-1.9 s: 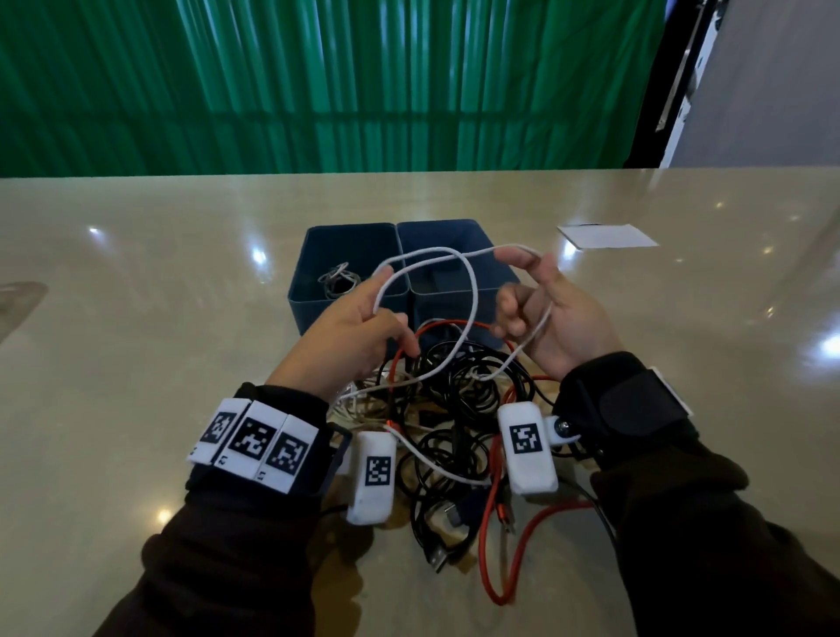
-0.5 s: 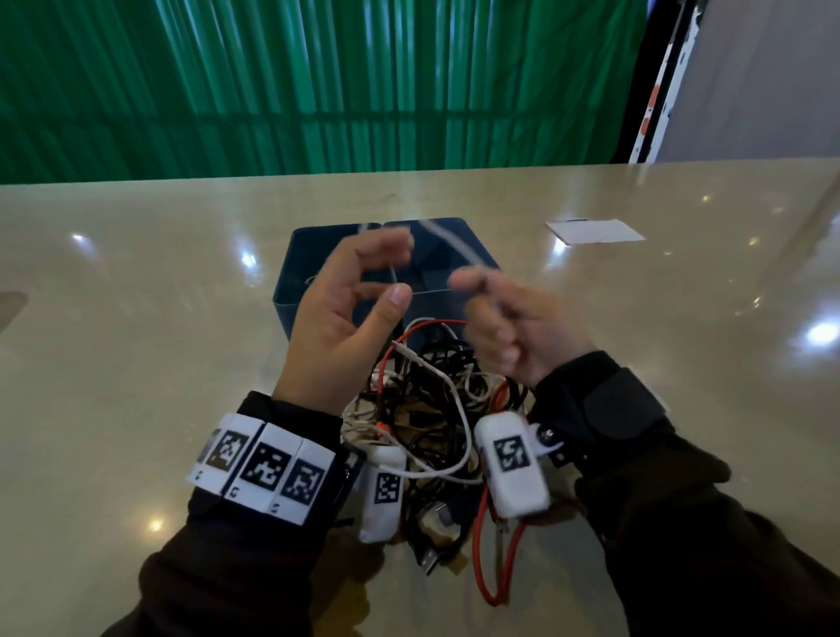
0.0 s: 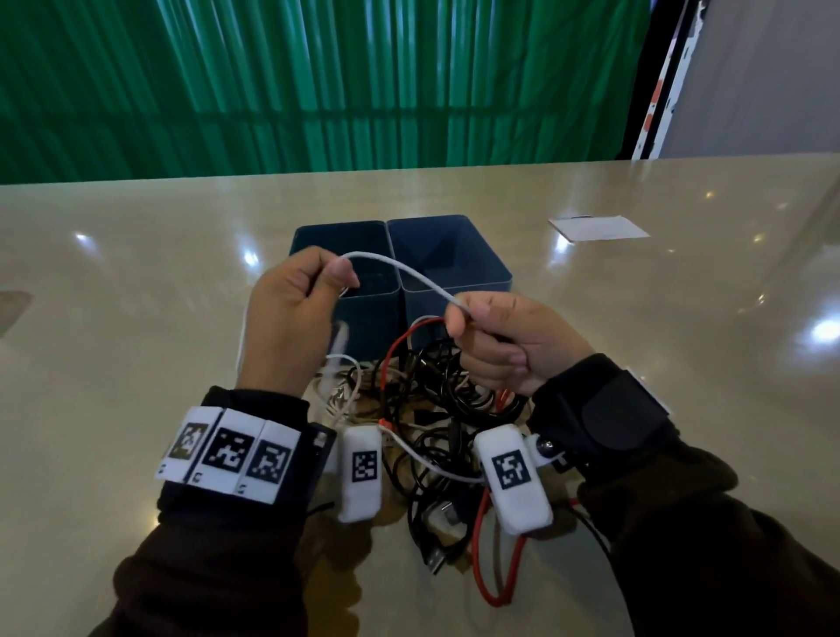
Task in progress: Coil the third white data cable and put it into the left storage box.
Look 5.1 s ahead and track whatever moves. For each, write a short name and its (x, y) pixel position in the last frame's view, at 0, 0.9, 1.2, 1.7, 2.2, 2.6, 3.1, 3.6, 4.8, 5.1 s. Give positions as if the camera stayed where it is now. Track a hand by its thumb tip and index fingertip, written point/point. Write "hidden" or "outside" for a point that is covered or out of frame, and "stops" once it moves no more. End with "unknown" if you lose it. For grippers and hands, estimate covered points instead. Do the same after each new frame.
white data cable: (394, 264) (469, 328) (461, 331) (460, 320) (448, 328) (466, 324) (453, 311) (435, 328) (448, 306) (458, 334)
left hand: (343, 253)/(355, 284) (439, 363)/(461, 371) (460, 388)/(452, 410) (427, 347)/(452, 350) (467, 374)/(448, 387) (484, 369)/(462, 388) (484, 369)/(463, 393) (453, 325)/(436, 334) (448, 326)/(445, 322) (436, 302)/(443, 307)
right hand: (464, 298)/(450, 325) (507, 261)/(470, 241) (472, 267)/(468, 269) (523, 249)/(471, 241) (445, 297)/(408, 297) (463, 278)/(433, 258) (438, 300)/(402, 286) (434, 303)/(430, 389) (443, 291)/(444, 351) (449, 298)/(430, 375)

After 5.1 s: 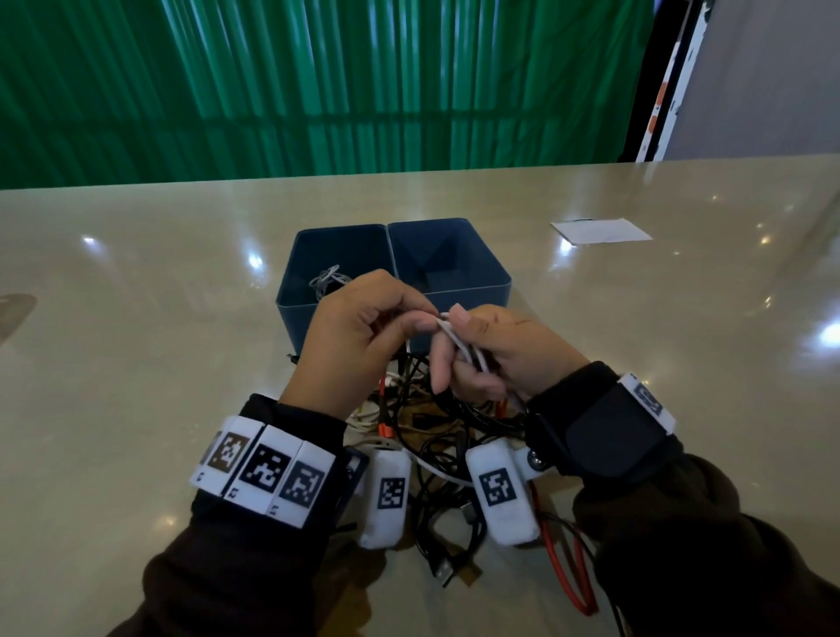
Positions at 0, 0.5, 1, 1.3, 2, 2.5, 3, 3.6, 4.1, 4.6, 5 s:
white data cable: (454, 338) (480, 308) (451, 307) (452, 354) (466, 312) (468, 288) (437, 325) (473, 280) (548, 241) (451, 318) (441, 325)
left hand: (432, 306)/(439, 310) (449, 355)/(470, 365) (464, 371)/(433, 386) (435, 328)/(430, 334) (436, 366)/(445, 382) (424, 325)/(444, 318) (419, 300)/(413, 302) (433, 358)/(433, 311) (369, 314)/(402, 316) (414, 303)/(454, 279) (415, 289)/(450, 277)
right hand: (445, 302)/(425, 378) (497, 264)/(461, 265) (427, 317)/(421, 350) (432, 322)/(426, 387) (475, 266)/(429, 275) (445, 298)/(427, 301) (427, 320)/(430, 379) (535, 244)/(516, 278) (563, 236)/(540, 268) (428, 297)/(434, 354) (439, 303)/(434, 362)

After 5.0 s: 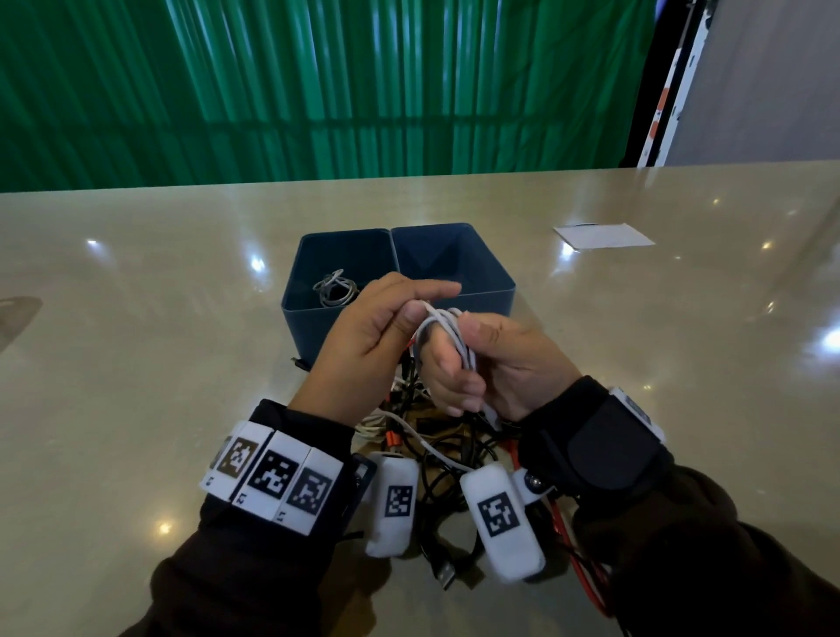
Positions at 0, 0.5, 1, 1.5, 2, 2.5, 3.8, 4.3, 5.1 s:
white data cable: (448, 332) (467, 303) (515, 281) (463, 305) (465, 304) (468, 308) (439, 321) (454, 325) (464, 329)
left hand: (421, 295)/(457, 284) (444, 328)/(472, 286) (450, 316)/(459, 322) (441, 306)/(478, 306) (438, 320)/(460, 346) (450, 327)/(467, 360) (413, 306)/(414, 338) (427, 311)/(460, 323) (444, 318)/(462, 342)
right hand: (446, 310)/(441, 369) (495, 268)/(478, 299) (545, 246)/(521, 273) (467, 294)/(473, 333) (483, 275)/(483, 324) (495, 272)/(499, 320) (469, 285)/(442, 287) (482, 280)/(457, 293) (490, 279)/(462, 294)

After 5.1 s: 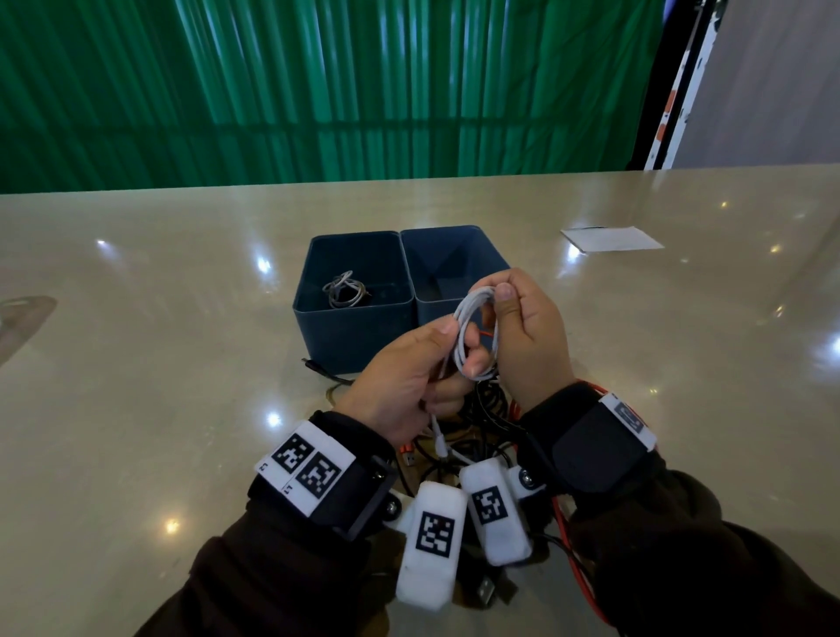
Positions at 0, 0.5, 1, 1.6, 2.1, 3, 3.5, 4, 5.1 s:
white data cable: (475, 331) (454, 347) (439, 345) (451, 340) (450, 343) (445, 326) (439, 352) (426, 351) (461, 307)
left hand: (456, 320)/(474, 343) (421, 316)/(437, 346) (411, 314)/(417, 350) (426, 313)/(435, 350) (424, 317)/(435, 355) (412, 300)/(423, 328) (421, 312)/(422, 350) (410, 313)/(413, 351) (409, 307)/(437, 283)
right hand: (501, 281)/(473, 295) (487, 297)/(482, 316) (483, 292)/(473, 322) (473, 304)/(464, 304) (484, 304)/(476, 307) (462, 318)/(458, 279) (477, 286)/(474, 341) (452, 311)/(464, 331) (497, 282)/(482, 306)

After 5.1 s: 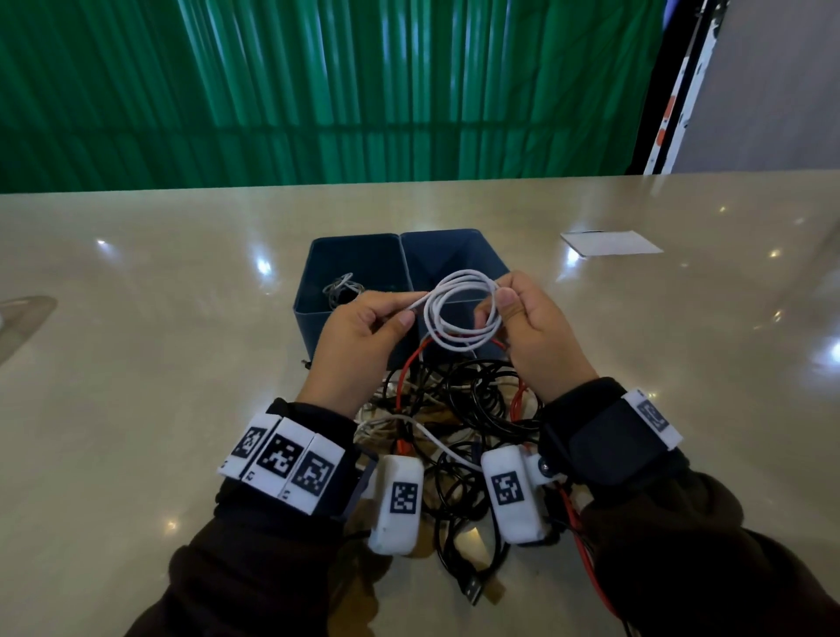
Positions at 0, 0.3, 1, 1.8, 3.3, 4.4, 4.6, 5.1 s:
left hand: (409, 310)/(436, 286) (419, 326)/(441, 327) (439, 319)/(463, 312) (458, 315)/(477, 313) (445, 331)/(470, 309) (433, 309)/(466, 311) (431, 323)/(441, 356) (421, 323)/(434, 358)
right hand: (497, 285)/(481, 310) (491, 288)/(473, 312) (477, 299)/(470, 320) (486, 295)/(479, 307) (497, 291)/(488, 301) (477, 297)/(479, 304) (485, 293)/(487, 296) (474, 311)/(463, 317)

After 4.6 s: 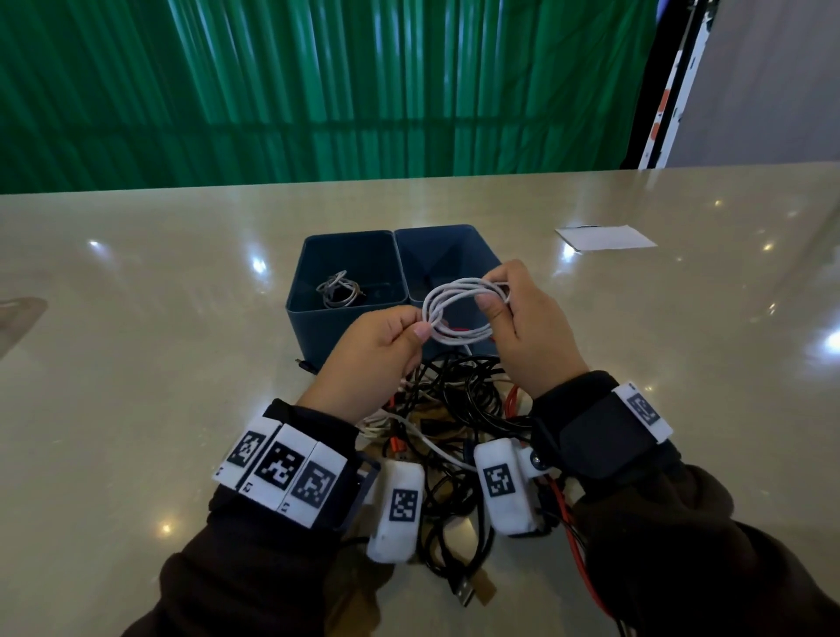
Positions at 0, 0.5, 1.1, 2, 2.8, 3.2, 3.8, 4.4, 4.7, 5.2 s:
white data cable: (463, 311) (456, 322) (465, 332) (479, 308) (457, 312) (464, 304) (438, 316) (445, 314) (448, 321) (453, 334)
left hand: (425, 319)/(436, 351) (415, 319)/(429, 354) (445, 325)/(412, 367) (443, 314)/(417, 361) (419, 332)/(456, 307) (429, 321)/(442, 328) (432, 317)/(448, 333) (427, 315)/(444, 334) (426, 317)/(427, 350) (428, 318)/(440, 341)
right hand: (479, 288)/(481, 291) (469, 306)/(457, 313) (467, 303)/(455, 317) (487, 280)/(483, 314) (479, 292)/(461, 301) (492, 284)/(477, 304) (451, 308)/(445, 322) (463, 300)/(450, 302) (480, 287)/(451, 321) (482, 286)/(450, 319)

